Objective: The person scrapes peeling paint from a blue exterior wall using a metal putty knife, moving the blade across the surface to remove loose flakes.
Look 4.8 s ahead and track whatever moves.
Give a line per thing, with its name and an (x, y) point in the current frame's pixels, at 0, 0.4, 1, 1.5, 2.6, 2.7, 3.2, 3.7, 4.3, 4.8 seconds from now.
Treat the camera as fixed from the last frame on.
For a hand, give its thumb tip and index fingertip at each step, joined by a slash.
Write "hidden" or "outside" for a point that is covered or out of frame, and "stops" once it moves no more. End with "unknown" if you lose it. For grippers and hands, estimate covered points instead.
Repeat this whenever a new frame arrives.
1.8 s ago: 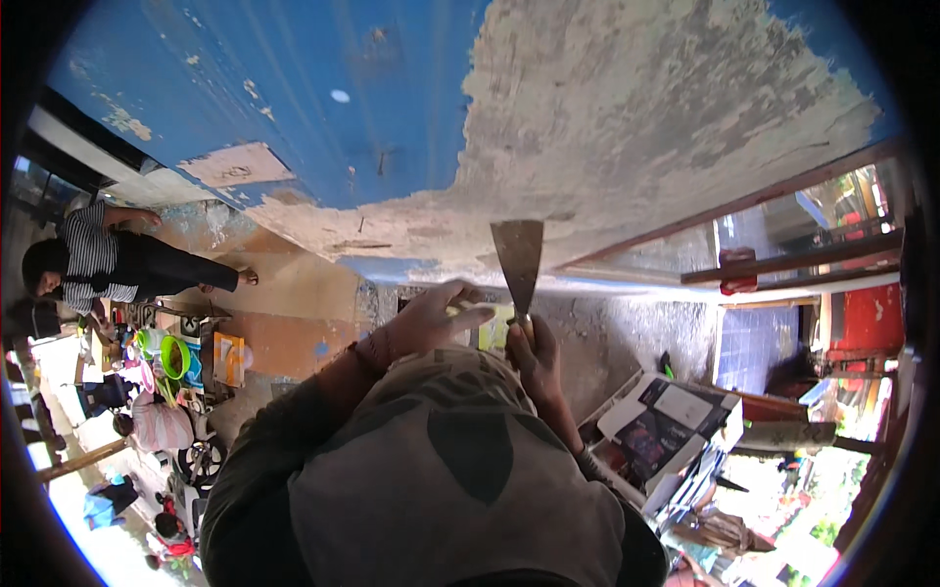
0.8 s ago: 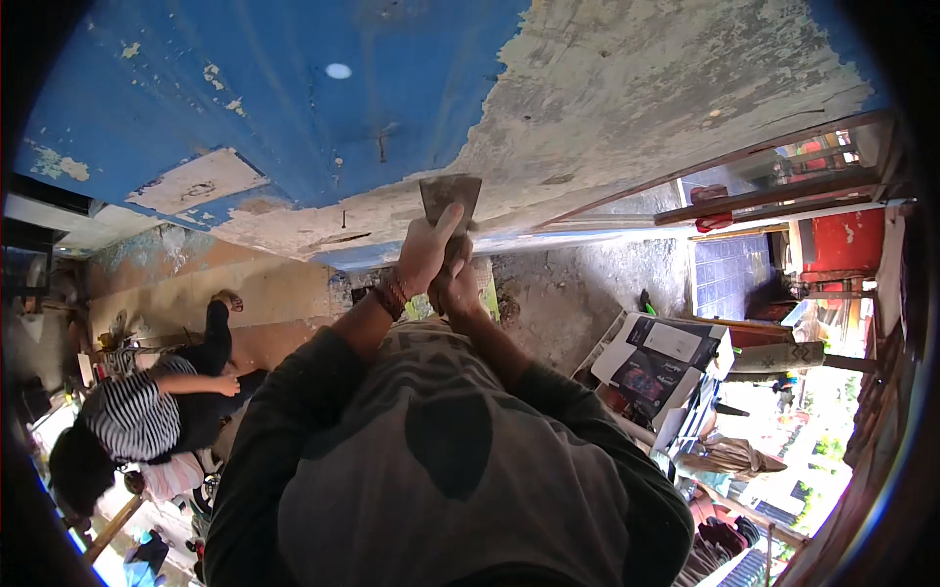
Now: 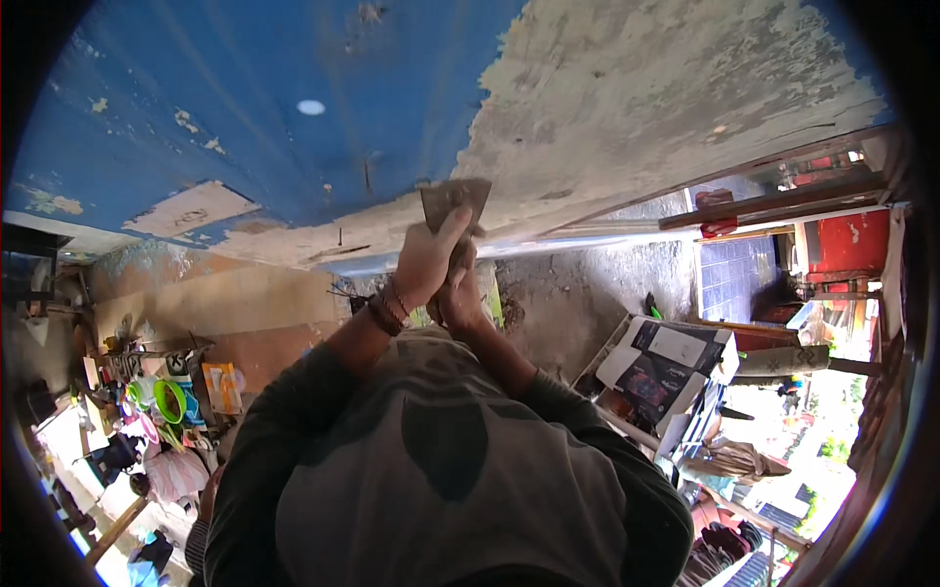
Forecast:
metal putty knife: (457, 229) (453, 236) (454, 234) (467, 193) (464, 210) (456, 222) (473, 198) (464, 216) (466, 217) (474, 213)
left hand: (464, 208)/(478, 238) (466, 208)/(477, 238) (467, 207)/(479, 239) (478, 177)/(490, 212) (478, 184)/(489, 222) (470, 197)/(482, 232) (485, 175)/(494, 214) (476, 193)/(489, 230) (478, 191)/(494, 232) (492, 183)/(510, 227)
right hand: (434, 258)/(430, 257) (434, 258)/(440, 239) (440, 253)/(439, 249) (454, 233)/(440, 232) (448, 237)/(442, 236) (438, 250)/(435, 266) (447, 236)/(439, 264) (435, 268)/(437, 288) (426, 294)/(433, 287) (436, 300)/(443, 291)

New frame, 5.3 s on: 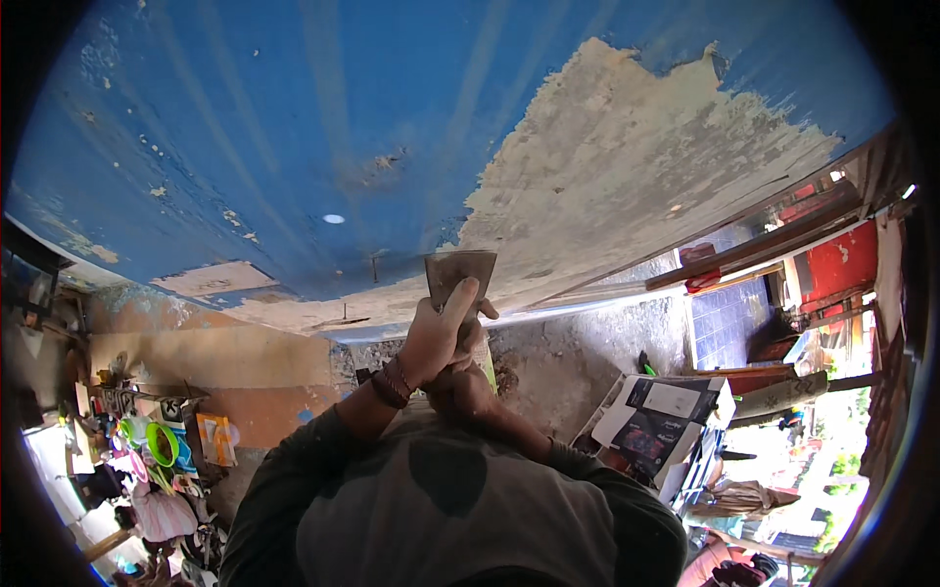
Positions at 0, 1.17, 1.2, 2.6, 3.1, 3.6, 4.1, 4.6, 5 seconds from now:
metal putty knife: (460, 301) (477, 288) (475, 293) (482, 285) (502, 261) (484, 282) (511, 232) (494, 269) (482, 286)
left hand: (477, 271)/(492, 313) (496, 263)/(502, 311) (494, 266)/(500, 313) (509, 251)/(511, 303) (529, 235)/(526, 296) (515, 247)/(515, 303) (548, 205)/(540, 272) (523, 226)/(522, 282) (495, 264)/(501, 309)
right hand: (421, 376)/(426, 376) (439, 369)/(447, 366) (439, 370)/(446, 366) (440, 359)/(449, 374) (444, 358)/(458, 371) (438, 370)/(450, 381) (444, 347)/(457, 355) (439, 352)/(454, 361) (444, 362)/(457, 372)

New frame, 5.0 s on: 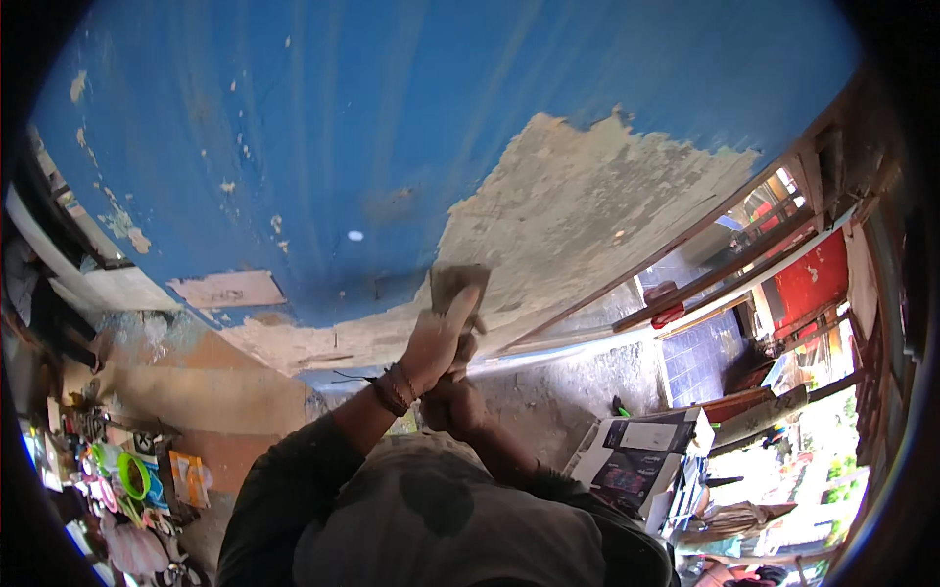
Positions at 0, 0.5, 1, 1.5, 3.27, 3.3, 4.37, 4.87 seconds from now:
metal putty knife: (458, 313) (422, 362) (423, 344) (430, 335) (435, 321) (435, 326) (428, 331) (422, 345)
left hand: (470, 290)/(475, 332) (434, 336)/(442, 367) (437, 316)/(439, 354) (444, 305)/(443, 345) (453, 290)/(448, 330) (450, 296)/(446, 336) (449, 304)/(446, 342) (434, 321)/(438, 357)
right hand: (426, 383)/(438, 392) (410, 402)/(410, 390) (404, 391)/(408, 395) (411, 372)/(406, 378) (408, 373)/(408, 377) (409, 372)/(407, 378) (406, 378)/(406, 382) (414, 408)/(417, 415)

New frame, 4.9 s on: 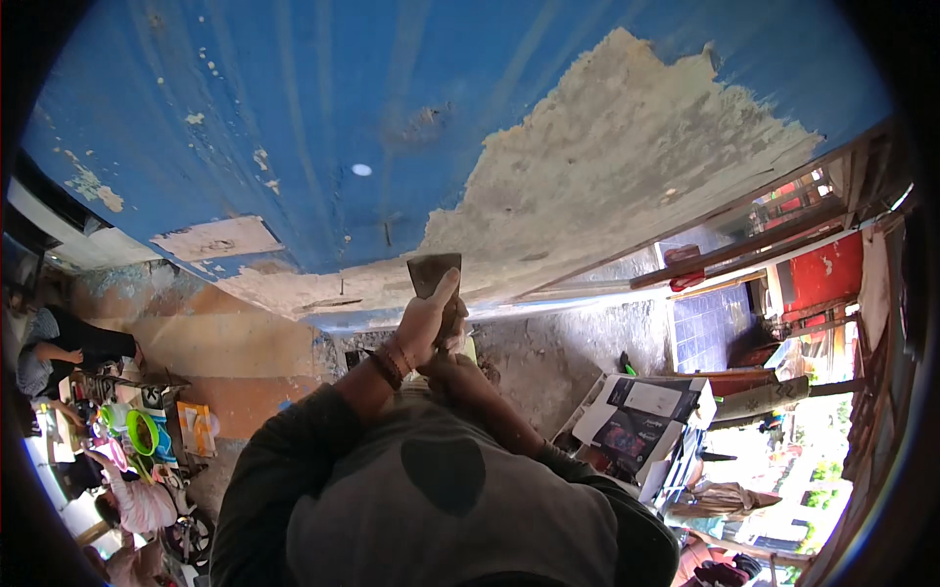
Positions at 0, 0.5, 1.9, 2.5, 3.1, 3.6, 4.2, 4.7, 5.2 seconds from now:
metal putty knife: (438, 295) (472, 301) (465, 284) (465, 281) (460, 276) (466, 266) (474, 273) (481, 242) (471, 266)
left hand: (453, 270)/(455, 309) (436, 316)/(414, 286) (473, 251)/(487, 288) (473, 252)/(488, 293) (472, 249)/(484, 292) (477, 244)/(487, 279) (483, 244)/(494, 288) (494, 210)/(506, 249) (481, 242)/(485, 275)
right hand: (426, 361)/(428, 368) (456, 343)/(459, 344) (465, 315)/(448, 299) (466, 314)/(451, 289) (457, 314)/(439, 302) (462, 303)/(445, 296) (469, 310)/(454, 293) (471, 294)/(461, 266) (477, 300)/(460, 279)

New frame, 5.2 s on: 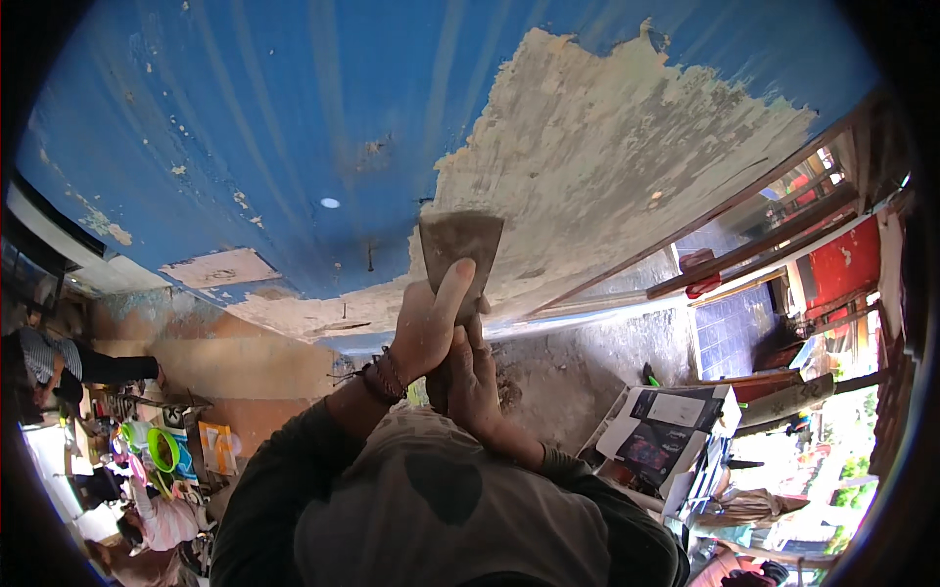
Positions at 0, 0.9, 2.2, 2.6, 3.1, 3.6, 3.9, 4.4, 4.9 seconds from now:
metal putty knife: (458, 286) (464, 277) (475, 253) (492, 207) (487, 244) (506, 224) (518, 190) (513, 234) (525, 189)
left hand: (464, 262)/(474, 294) (477, 244)/(490, 286) (487, 207)/(506, 237) (517, 173)/(530, 214) (504, 202)/(521, 235) (531, 187)/(540, 229) (542, 159)/(550, 200) (539, 177)/(547, 222) (552, 145)/(562, 175)
right hand: (465, 320)/(450, 299) (462, 327)/(464, 284) (483, 307)/(462, 278) (496, 274)/(478, 230) (493, 303)/(466, 286) (509, 293)/(498, 248) (521, 269)/(486, 231) (519, 289)/(507, 244) (521, 267)/(494, 225)

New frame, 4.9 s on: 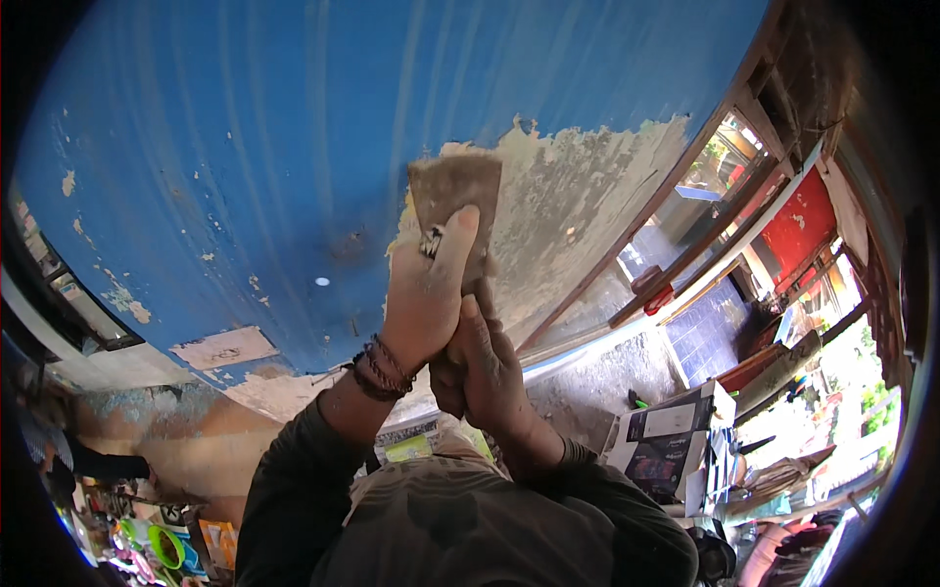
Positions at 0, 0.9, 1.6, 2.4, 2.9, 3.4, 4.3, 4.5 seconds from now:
metal putty knife: (460, 252) (468, 242) (525, 321) (597, 208) (560, 197) (572, 193) (615, 260) (577, 214)
left hand: (470, 217)/(484, 236) (482, 200)/(495, 236) (518, 243)/(509, 191) (442, 210)/(458, 153) (441, 222)/(461, 167) (437, 216)/(457, 161) (439, 220)/(460, 165) (426, 204)/(437, 148)
right hand: (468, 309)/(444, 285) (480, 290)/(448, 274) (505, 370)/(520, 357) (552, 250)/(564, 251) (520, 244)/(539, 244) (521, 239)/(543, 238) (537, 252)/(551, 251) (517, 255)/(530, 265)

